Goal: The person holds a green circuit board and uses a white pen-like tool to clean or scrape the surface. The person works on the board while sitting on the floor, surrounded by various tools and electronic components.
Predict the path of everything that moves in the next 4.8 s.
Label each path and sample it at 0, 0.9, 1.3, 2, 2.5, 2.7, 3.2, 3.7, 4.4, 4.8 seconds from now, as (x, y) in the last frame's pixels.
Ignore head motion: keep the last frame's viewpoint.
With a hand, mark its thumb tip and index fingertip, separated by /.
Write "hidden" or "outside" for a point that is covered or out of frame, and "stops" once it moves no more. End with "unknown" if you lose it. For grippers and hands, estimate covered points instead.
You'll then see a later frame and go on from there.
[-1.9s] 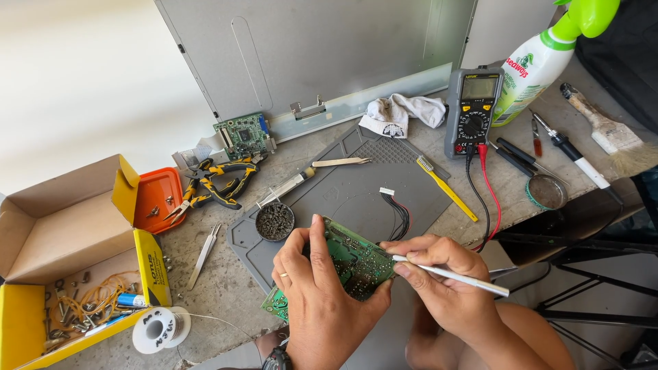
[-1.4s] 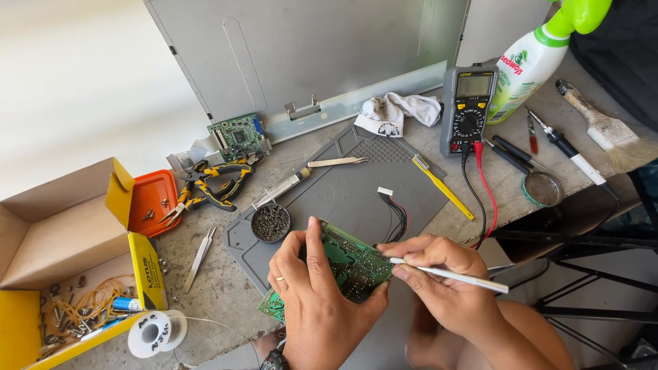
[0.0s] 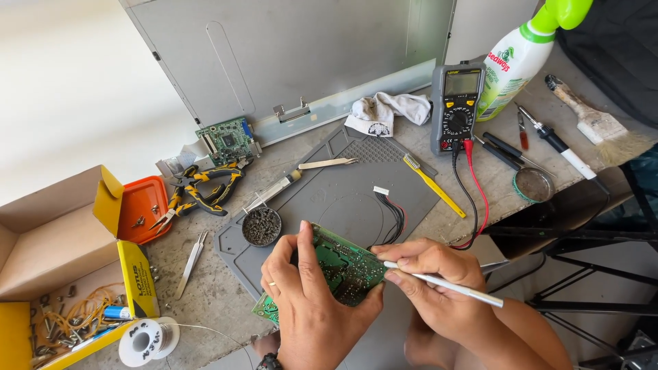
large green circuit board with attached wires: (328, 276) (328, 277) (329, 276) (329, 276) (329, 275) (328, 276) (341, 271) (371, 279) (376, 304) (372, 318)
white pen-like tool: (443, 284) (444, 289) (444, 288) (444, 288) (443, 286) (444, 282) (466, 286) (484, 266) (459, 252) (441, 266)
left hand: (379, 273)/(303, 227) (381, 275)/(299, 228) (380, 272)/(299, 228) (382, 273)/(299, 227) (381, 271)/(302, 228) (381, 272)/(300, 228) (398, 281)/(302, 213) (346, 251)/(330, 214) (321, 239)/(351, 236) (318, 257)/(331, 240)
right hand: (389, 276)/(409, 277) (391, 276)/(411, 280) (391, 275)/(410, 279) (392, 277)/(409, 279) (391, 275)/(410, 277) (392, 275)/(410, 276) (415, 278)/(428, 266) (433, 247)/(446, 243) (419, 243)/(429, 235) (397, 263)/(404, 258)

